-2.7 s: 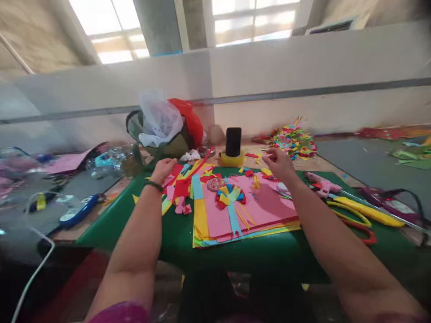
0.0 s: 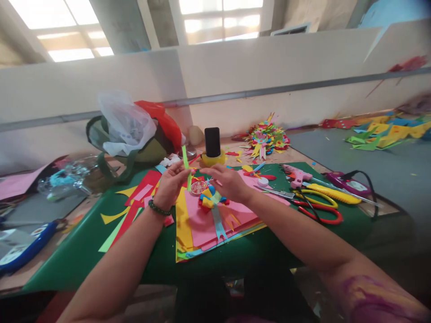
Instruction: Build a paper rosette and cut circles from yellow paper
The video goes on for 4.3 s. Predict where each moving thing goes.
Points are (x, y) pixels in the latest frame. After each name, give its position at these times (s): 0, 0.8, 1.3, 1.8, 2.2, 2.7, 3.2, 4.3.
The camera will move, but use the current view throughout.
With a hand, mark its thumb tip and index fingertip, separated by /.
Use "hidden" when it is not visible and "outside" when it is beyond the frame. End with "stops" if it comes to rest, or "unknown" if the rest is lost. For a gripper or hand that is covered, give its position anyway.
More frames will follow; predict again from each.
light green paper strip: (186, 161) (208, 176) (210, 177) (208, 184) (205, 184) (207, 181) (209, 185) (202, 175)
red and yellow handled scissors: (308, 203) (308, 203) (308, 203) (308, 203) (308, 203) (308, 203) (308, 203) (298, 198)
left hand: (191, 170)/(187, 162) (212, 182)/(209, 186) (212, 187)/(212, 190) (211, 183)/(207, 188) (205, 176)/(201, 184) (204, 175)/(198, 183) (214, 190)/(211, 197) (205, 175)/(200, 189)
right hand: (211, 179)/(200, 173) (204, 181)/(213, 183) (206, 183)/(216, 177) (206, 191)/(211, 181) (207, 191)/(212, 180) (214, 184)/(215, 177) (214, 190)/(212, 184) (304, 201)/(304, 192)

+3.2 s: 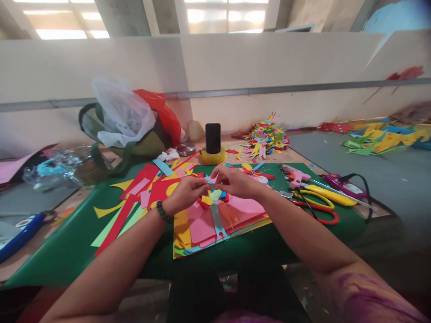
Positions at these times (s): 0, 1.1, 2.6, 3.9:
light green paper strip: (209, 181) (203, 170) (204, 173) (217, 184)
red and yellow handled scissors: (306, 202) (297, 197) (349, 188) (259, 237)
left hand: (215, 186)/(211, 193) (206, 170)/(200, 185) (205, 175)/(199, 178) (216, 189)/(219, 193)
right hand: (214, 186)/(213, 181) (302, 200)/(302, 191) (385, 182)/(305, 182) (274, 220)/(229, 222)

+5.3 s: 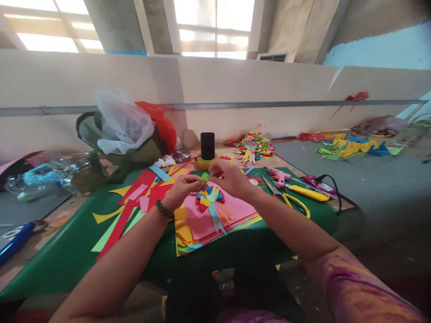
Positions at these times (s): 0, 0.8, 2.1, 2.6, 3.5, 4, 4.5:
light green paper strip: (205, 179) (198, 177) (245, 201) stops
pink hot glue gun: (279, 176) (279, 176) (295, 166) (316, 162) (265, 196) (265, 198) (276, 187)
left hand: (209, 182)/(205, 187) (204, 177)/(199, 181) (239, 201)/(241, 202) (238, 202)/(241, 204) (237, 208)/(238, 217) (237, 208)/(236, 217) (237, 206)/(240, 211)
right hand: (211, 178)/(211, 173) (199, 198)/(197, 191) (291, 167)/(294, 175) (306, 175)/(305, 178) (269, 211)/(266, 211) (269, 213)/(261, 206) (278, 201)/(275, 201)

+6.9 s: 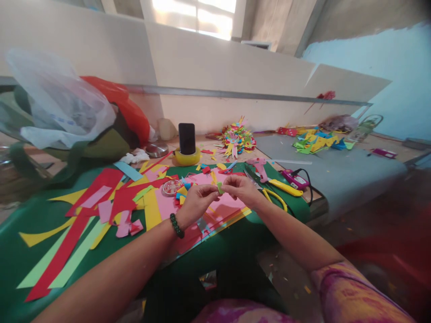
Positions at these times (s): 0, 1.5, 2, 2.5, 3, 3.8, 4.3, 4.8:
light green paper strip: (220, 188) (227, 194) (223, 189) (216, 159) (199, 171) hidden hidden hidden
pink hot glue gun: (259, 167) (259, 167) (259, 167) (259, 167) (259, 167) (259, 167) (259, 168) (214, 178)
multicolored paper rosette: (185, 191) (185, 191) (185, 191) (185, 191) (185, 191) (185, 191) (185, 191) (193, 193)
left hand: (223, 194)/(224, 195) (229, 203)/(229, 202) (231, 201)/(225, 202) (194, 164)/(189, 171) (192, 169)/(192, 170) (187, 187)/(184, 188) unknown
right hand: (218, 187)/(225, 190) (225, 190)/(228, 178) (221, 194)/(225, 178) (214, 163)/(219, 148) (201, 176)/(201, 163) (209, 173)/(208, 162) (254, 170)/(258, 175) (209, 191)/(217, 190)

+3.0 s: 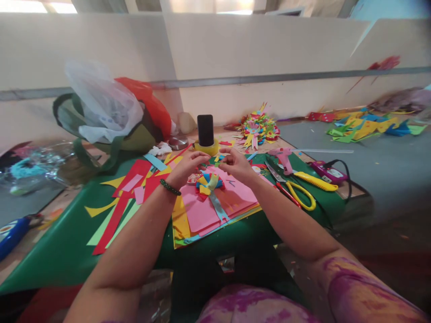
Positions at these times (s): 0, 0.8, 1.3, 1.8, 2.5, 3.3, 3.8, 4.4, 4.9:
light green paper strip: (217, 161) hidden hidden hidden hidden hidden hidden hidden (203, 167)
pink hot glue gun: (283, 157) (283, 157) (282, 158) (232, 168) (222, 174) (221, 174) (219, 175) (247, 160) (248, 166)
left hand: (210, 159)/(210, 160) (206, 175)/(203, 177) unknown
right hand: (219, 165)/(219, 153) (227, 162)/(226, 152) (276, 160)/(281, 166) (227, 180)/(235, 180) (217, 187)/(229, 188) (217, 187)/(230, 188) (217, 188)/(229, 189) (243, 165)/(251, 173) (249, 176)/(260, 184)

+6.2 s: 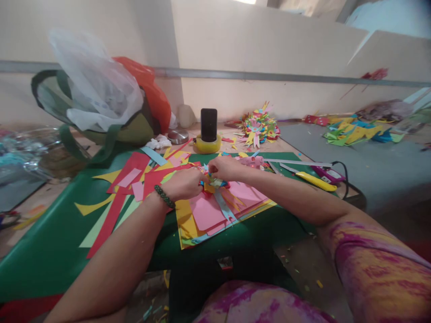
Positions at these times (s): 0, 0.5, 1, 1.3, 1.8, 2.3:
left hand: (198, 186)/(207, 187) (200, 189)/(208, 188) (200, 188)/(208, 187) (200, 188)/(209, 187) (196, 181)/(204, 179) (198, 175)/(201, 173)
right hand: (215, 176)/(210, 174) (216, 177)/(211, 176) (216, 178)/(211, 175) (216, 173)/(210, 171) (222, 183)/(214, 184) (222, 177)/(214, 179)

